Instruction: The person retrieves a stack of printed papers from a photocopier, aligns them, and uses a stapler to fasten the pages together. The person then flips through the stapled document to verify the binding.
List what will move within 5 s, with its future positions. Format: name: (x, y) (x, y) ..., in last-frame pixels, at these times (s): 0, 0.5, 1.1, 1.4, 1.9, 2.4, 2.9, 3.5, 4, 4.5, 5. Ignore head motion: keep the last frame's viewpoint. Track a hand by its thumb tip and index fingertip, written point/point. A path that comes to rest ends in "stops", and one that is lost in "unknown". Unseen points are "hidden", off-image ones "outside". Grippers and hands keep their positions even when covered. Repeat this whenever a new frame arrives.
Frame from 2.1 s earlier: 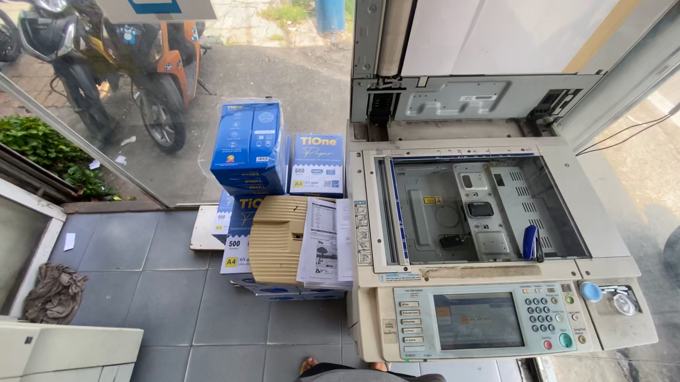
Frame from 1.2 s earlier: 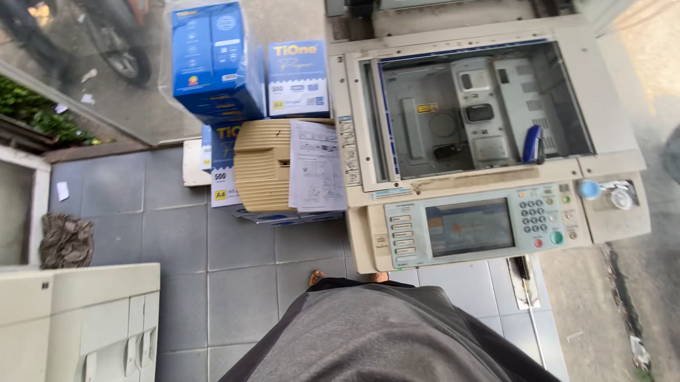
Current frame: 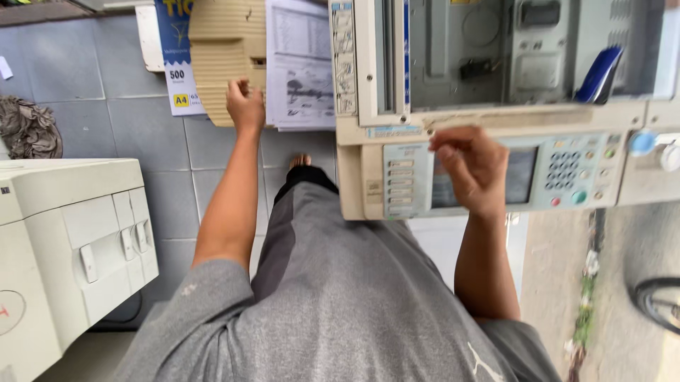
stack of printed papers: (301, 66) (301, 66) (301, 66) (301, 66) (301, 66) (301, 66) (301, 66) (291, 66) (235, 72) (516, 10) outside
blue stapler: (599, 75) (599, 75) (599, 75) (599, 75) (599, 75) (599, 75) (599, 75) (633, 62) (652, 62) (673, 61) (673, 61)
left hand: (256, 89)/(247, 81) (286, 57)/(288, 64) (281, 121)/(298, 125) (294, 120)/(308, 120) (283, 120)/(308, 112) (285, 126)/(315, 114) (291, 120)/(314, 110) (305, 107)/(312, 111) (212, 133)/(214, 127) (425, 31)/(415, 25) (522, 115)/(508, 43)
right hand: (446, 147)/(441, 142) (401, 200)/(399, 195) (466, 272)/(464, 268) (545, 249)/(541, 246) (539, 255)/(539, 246) (484, 250)/(479, 244) (608, 106)/(639, 91) (628, 88)/(668, 49) (644, 8)/outside (581, 14)/outside (563, 113)/(635, 11)

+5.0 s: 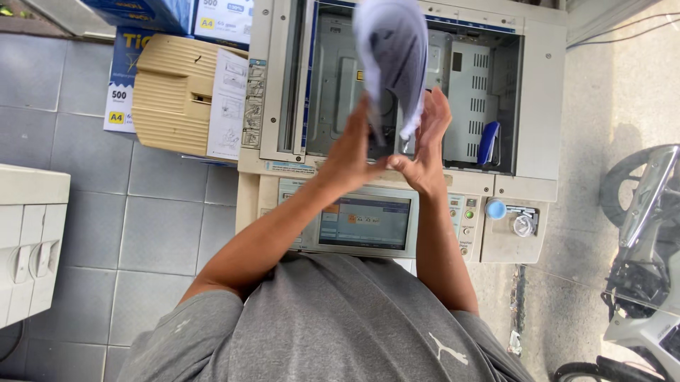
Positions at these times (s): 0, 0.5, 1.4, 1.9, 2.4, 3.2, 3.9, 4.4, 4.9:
stack of printed papers: (393, 58) (429, 88) (442, 69) (427, 81) (460, 76) (452, 91) (398, 96) (371, 99) (402, 85)
left hand: (384, 163)/(364, 104) (472, 52)/outside (433, 42)/(434, 31) (389, 87)/(384, 56) (394, 159)/(410, 76) (541, 88)/outside unknown
right hand: (389, 157)/(438, 96) (402, 122)/(463, 77) (453, 127)/(518, 93) (437, 100)/(452, 85) (404, 123)/(474, 89) (397, 126)/(482, 85) (520, 125)/(489, 71) (437, 122)/(434, 111) (477, 118)/(487, 95)

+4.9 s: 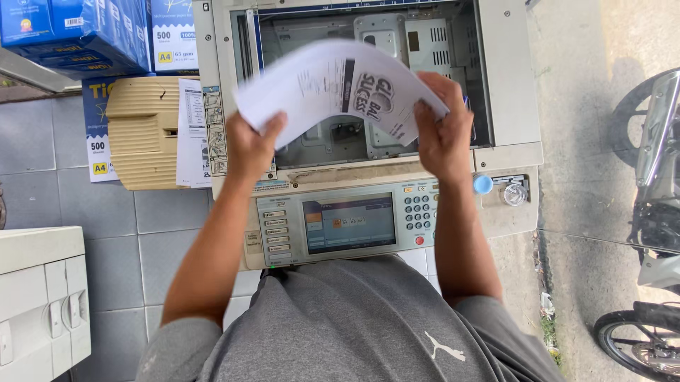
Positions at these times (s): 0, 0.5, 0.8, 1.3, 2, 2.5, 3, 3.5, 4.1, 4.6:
stack of printed papers: (342, 85) (347, 107) (334, 115) (355, 80) (392, 97) (337, 63) (382, 71) (383, 80) (372, 78) (370, 79)
left hand: (284, 117)/(274, 101) (293, 134)/(287, 122) (293, 146)/(289, 128) (332, 150)/(309, 125) (349, 144)/(358, 89) (319, 118)/(314, 92) (361, 62)/(355, 42) (387, 66)/outside (324, 80)/(325, 85) (329, 91)/(328, 86)
right hand: (421, 104)/(425, 78) (412, 112)/(416, 101) (410, 118)/(410, 105) (403, 123)/(420, 92) (357, 166)/(416, 101) (329, 148)/(386, 96) (358, 119)/(406, 76) (353, 126)/(420, 66) (429, 95)/(438, 76) (414, 104)/(417, 93)

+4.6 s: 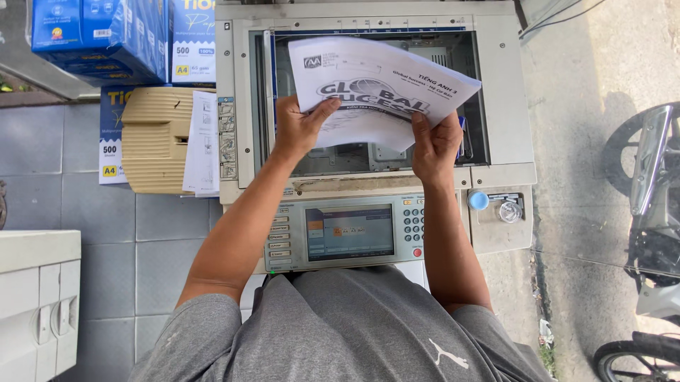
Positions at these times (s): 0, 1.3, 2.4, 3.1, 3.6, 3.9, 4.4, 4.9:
stack of printed papers: (377, 93) (333, 144) (333, 130) (328, 135) stops
blue stapler: (458, 136) (458, 136) (458, 136) (460, 134) (422, 79) (411, 81) (426, 71) (401, 110)
left hand: (339, 102)/(338, 98) (360, 117)/(348, 111) (360, 110)/(368, 91) (364, 104)/(368, 90) (365, 105)/(371, 102) (364, 108)/(369, 104) (362, 101)/(368, 94) (363, 100)/(359, 99)
right hand: (416, 117)/(419, 108) (476, 205)/(485, 203) (386, 120)/(396, 99) (458, 140)/(469, 133) (436, 60)/(420, 72) (418, 59)/(406, 80) (411, 60)/(410, 65) (388, 114)/(396, 97)

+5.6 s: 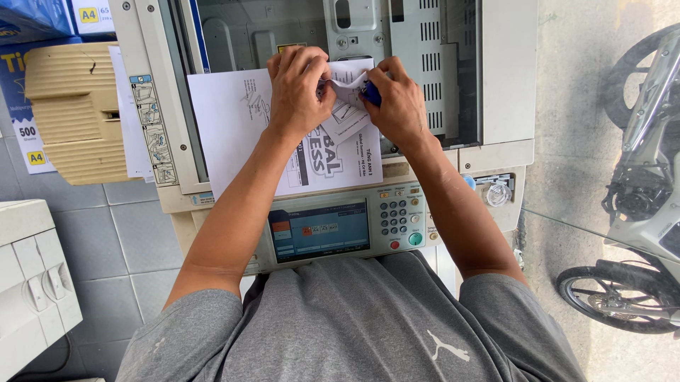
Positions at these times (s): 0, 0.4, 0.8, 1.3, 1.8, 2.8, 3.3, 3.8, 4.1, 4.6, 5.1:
blue stapler: (371, 91) (404, 57) (384, 50) (361, 93) (373, 87) (384, 52) (353, 106) (366, 96) (369, 94) (392, 60) (389, 60)
left hand: (327, 83)/(324, 78) (322, 80)/(330, 80) (321, 82)/(333, 78) (326, 75)/(319, 91) (326, 84)/(330, 64) (323, 80)/(337, 77) (322, 74)/(315, 90) (326, 79)/(324, 64) (323, 82)/(322, 75) (323, 81)/(330, 80) (326, 75)/(322, 82)
right hand: (361, 96)/(370, 74) (421, 22)/(405, 44) (390, 14)/(381, 44) (351, 81)/(358, 72) (359, 93)/(371, 72) (395, 15)/(386, 38) (342, 104)/(344, 91) (355, 99)/(362, 79) (360, 96)/(366, 72) (397, 33)/(392, 41) (374, 36)/(375, 38)

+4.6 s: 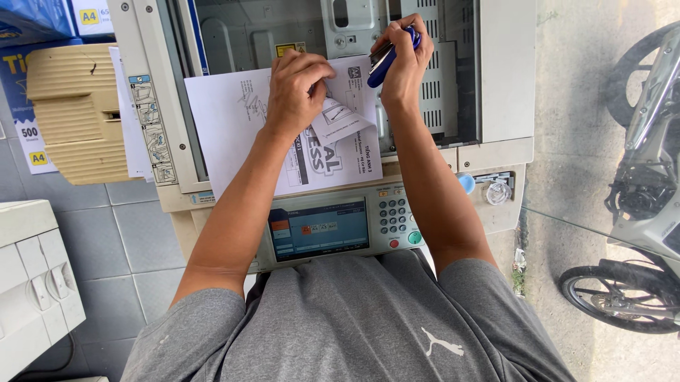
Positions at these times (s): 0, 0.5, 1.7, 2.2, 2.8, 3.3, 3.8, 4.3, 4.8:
blue stapler: (390, 57) (386, 57) (402, 67) (373, 49) (348, 132) (368, 92) (397, 65) (370, 47) (369, 91)
left hand: (320, 79)/(327, 78) (323, 73)/(319, 80) (322, 78)/(319, 73) (322, 78)/(332, 74) (319, 69)/(308, 83) (322, 81)/(320, 70) (317, 78)/(322, 75) (321, 73)/(325, 63) (324, 72)/(309, 82)
right hand: (394, 30)/(389, 39) (371, 33)/(372, 35) (384, 70)/(391, 48) (377, 15)/(376, 33) (332, 130)/(335, 108) (351, 95)/(359, 71) (401, 37)/(399, 42) (375, 9)/(372, 23) (339, 101)/(350, 84)

